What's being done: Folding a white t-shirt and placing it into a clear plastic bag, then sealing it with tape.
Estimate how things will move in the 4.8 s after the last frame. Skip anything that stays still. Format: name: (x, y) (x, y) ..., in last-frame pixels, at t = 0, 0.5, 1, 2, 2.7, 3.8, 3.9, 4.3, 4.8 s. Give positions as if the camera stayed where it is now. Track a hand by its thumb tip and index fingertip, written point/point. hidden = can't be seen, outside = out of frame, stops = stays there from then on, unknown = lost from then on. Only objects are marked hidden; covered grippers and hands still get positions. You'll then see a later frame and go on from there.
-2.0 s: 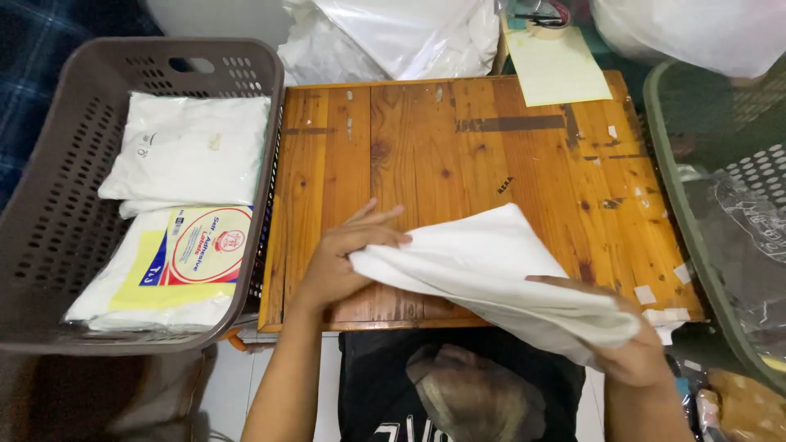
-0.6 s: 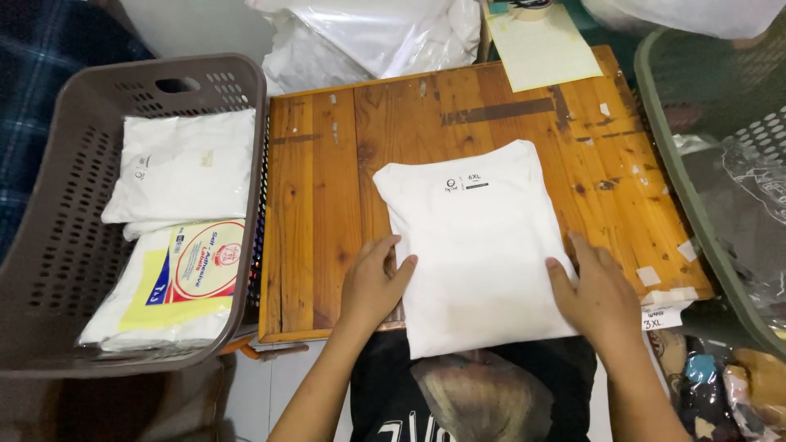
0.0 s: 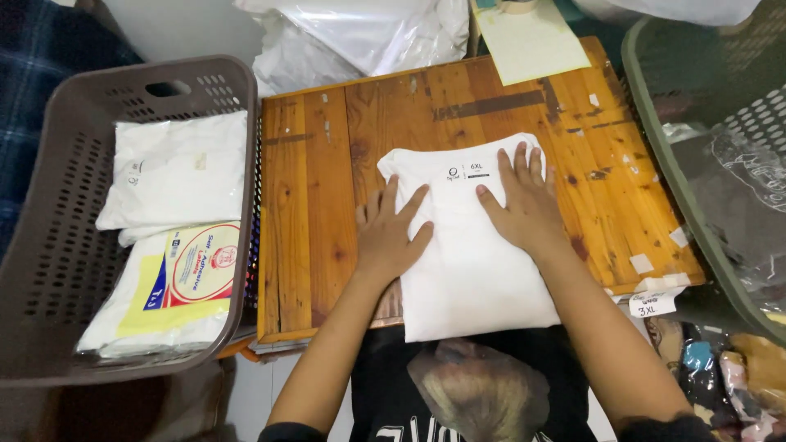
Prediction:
folded white t-shirt: (470, 239) (482, 240) (482, 240) (477, 246) (477, 249) (382, 200) (390, 203) (401, 215) (401, 215)
left hand: (429, 225)/(424, 188) (426, 216)/(417, 160) (404, 170)/(408, 146) (407, 340)/(429, 322) (383, 317)/(410, 315) (298, 153)/(290, 155) (303, 135)/(277, 137) (343, 132)/(325, 111) (343, 136)/(315, 98)
right hand: (477, 187)/(501, 155) (549, 135)/(545, 117) (535, 133)/(537, 137) (516, 320)/(492, 299) (518, 321)/(494, 293) (437, 235)/(424, 206) (447, 195)/(435, 169) (452, 143)/(453, 112) (458, 133)/(454, 108)

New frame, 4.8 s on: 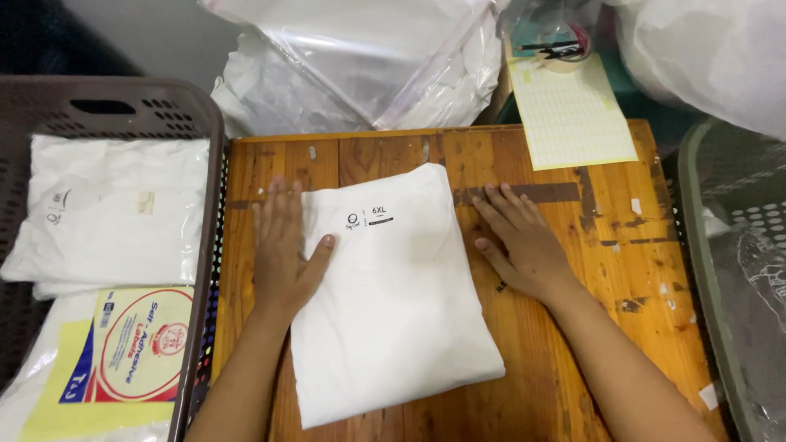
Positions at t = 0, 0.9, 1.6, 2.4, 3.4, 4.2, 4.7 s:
clear plastic bag: hidden hidden hidden outside (587, 231) outside (366, 357)
left hand: (332, 235)/(299, 180) (340, 237)/(326, 196) (423, 111)/(421, 77) (403, 60)/(401, 50) (426, 124)/(441, 113) (379, 427)/(367, 394) (290, 416)/(219, 367)
right hand: (477, 239)/(474, 200) (439, 305)/(425, 252) (464, 95)/(478, 75) (427, 72)/(414, 67) (607, 349)/(581, 330) outside (448, 436)/(448, 394)

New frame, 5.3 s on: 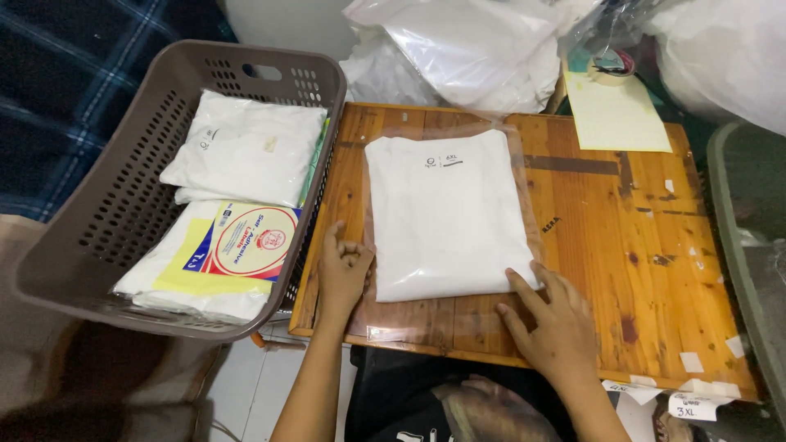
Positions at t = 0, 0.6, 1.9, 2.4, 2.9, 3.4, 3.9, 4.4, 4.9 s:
folded white t-shirt: (448, 215) (448, 215) (452, 215) (451, 218) (582, 270) (629, 309) (601, 342) (576, 356) (552, 348)
clear plastic bag: (445, 227) (532, 241) (413, 241) (418, 241) (413, 231) (413, 194) (423, 199) (431, 193) (432, 191)
left hand: (368, 250)/(342, 221) (428, 299)/(411, 253) (426, 291)/(424, 246) (414, 314)/(407, 263) (430, 313)/(422, 247) (465, 287)/(455, 238) (449, 263)/(458, 255) (461, 251)/(454, 242) (464, 257)/(455, 238)
right hand: (502, 310)/(509, 273) (477, 375)/(498, 310) (504, 211)/(518, 207) (478, 204)/(499, 211) (629, 263)/(633, 243) (646, 237)/(676, 214) (589, 253)/(592, 246) (528, 281)/(512, 272) (501, 285)/(480, 276)

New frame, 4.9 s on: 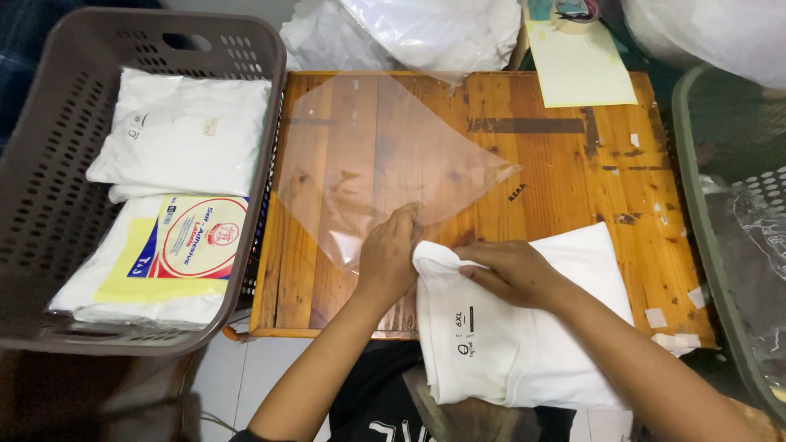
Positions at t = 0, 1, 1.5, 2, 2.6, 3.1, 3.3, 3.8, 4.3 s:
folded white t-shirt: (522, 322) (513, 316) (513, 302) (524, 271) (533, 275) (533, 277) (534, 278) (532, 275) (519, 268)
clear plastic bag: (387, 169) (385, 165) (381, 169) (390, 170) (393, 177) (390, 180) (390, 182) (388, 187) (376, 183)
left hand: (427, 238)/(416, 219) (412, 239)/(412, 227) (417, 241)/(423, 225) (426, 252)/(433, 227) (430, 262)/(431, 222) (392, 289)/(385, 282) (389, 280)/(383, 277) (401, 288)/(383, 293) (401, 288)/(381, 299)
right hand: (466, 266)/(444, 259) (448, 236)/(445, 230) (474, 211)/(486, 202) (495, 182)/(535, 160) (438, 330)/(426, 296) (427, 328)/(423, 282) (420, 318)/(419, 276) (429, 294)/(427, 274) (414, 285)/(414, 271)

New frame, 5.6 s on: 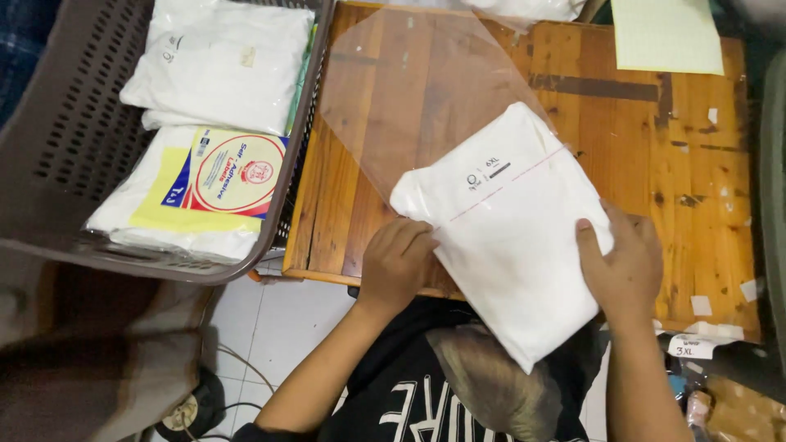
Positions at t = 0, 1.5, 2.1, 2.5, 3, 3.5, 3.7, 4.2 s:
folded white t-shirt: (510, 231) (505, 238) (507, 241) (510, 243) (511, 241) (490, 232) stops
clear plastic bag: (436, 123) (441, 126) (444, 126) (447, 129) (447, 131) (446, 112) stops
left hand: (429, 235)/(431, 243) (411, 265)/(409, 229) (405, 204)/(372, 174) (431, 223)/(353, 179) (441, 214)/(422, 202) (401, 163)/(396, 179) (397, 157)/(374, 167) (385, 172)/(376, 158)
right hand: (586, 225)/(604, 202) (591, 254)/(607, 230) (598, 246)/(612, 228) (600, 246)/(610, 232) (603, 245)/(610, 232) (586, 226)/(592, 218) (589, 140)/(585, 135) (557, 145)/(554, 137)

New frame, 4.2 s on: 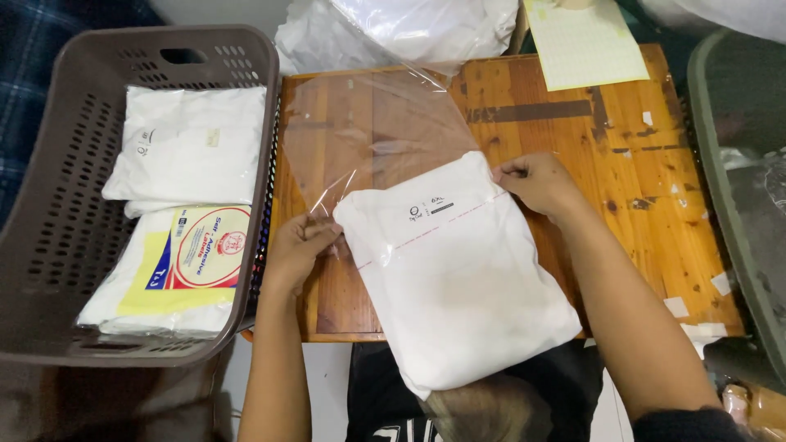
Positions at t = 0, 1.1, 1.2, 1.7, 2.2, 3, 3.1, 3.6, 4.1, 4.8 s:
folded white t-shirt: (452, 270) (475, 303) (483, 310) (504, 329) (460, 306) (442, 188) (441, 205) (446, 241) (446, 241) (451, 249)
clear plastic bag: (391, 162) (476, 272) (481, 284) (496, 305) (461, 289) (450, 193) (450, 209) (455, 249) (446, 258) (457, 266)
left hand: (340, 229)/(333, 216) (390, 357)/(385, 316) (397, 374)/(394, 336) (415, 375)/(434, 372) (380, 368)/(403, 362) (389, 268)/(369, 246) (388, 294)/(358, 252) (380, 346)/(388, 320) (406, 362)/(400, 322) (387, 272)/(352, 230)
right hand: (496, 178)/(494, 169) (600, 360)/(591, 342) (606, 387)/(600, 364) (603, 392)/(575, 363) (556, 386)/(562, 338) (543, 280)/(556, 250) (551, 295)/(557, 267) (541, 375)/(576, 367) (432, 398)/(414, 341) (417, 322)/(416, 265)

